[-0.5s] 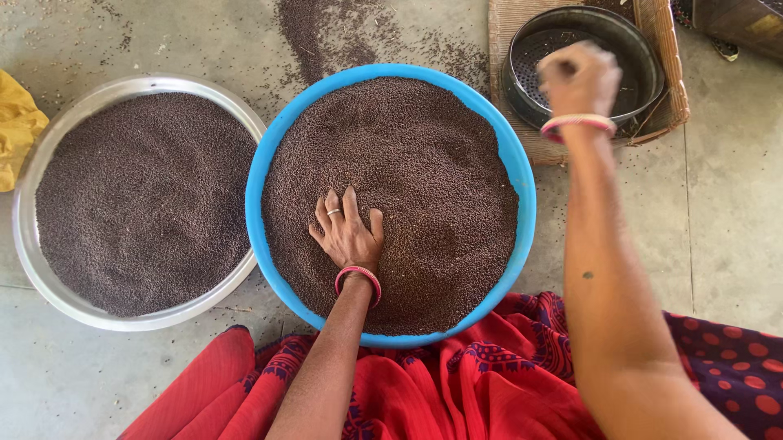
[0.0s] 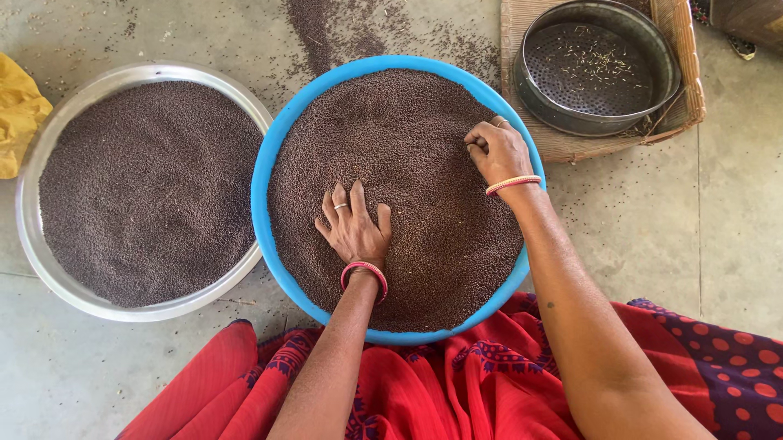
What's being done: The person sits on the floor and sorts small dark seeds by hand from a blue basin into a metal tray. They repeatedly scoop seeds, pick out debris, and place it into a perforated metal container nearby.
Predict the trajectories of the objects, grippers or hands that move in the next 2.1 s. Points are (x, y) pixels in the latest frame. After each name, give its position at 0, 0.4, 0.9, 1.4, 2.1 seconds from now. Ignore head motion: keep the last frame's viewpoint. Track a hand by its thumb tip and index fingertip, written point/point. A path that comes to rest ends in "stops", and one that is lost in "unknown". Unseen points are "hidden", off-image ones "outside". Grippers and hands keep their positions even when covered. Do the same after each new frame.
right hand: (470, 148)/(470, 141) (472, 144)/(473, 140) (474, 132)/(466, 135) (444, 147)/(449, 145) (487, 121)/(484, 123)

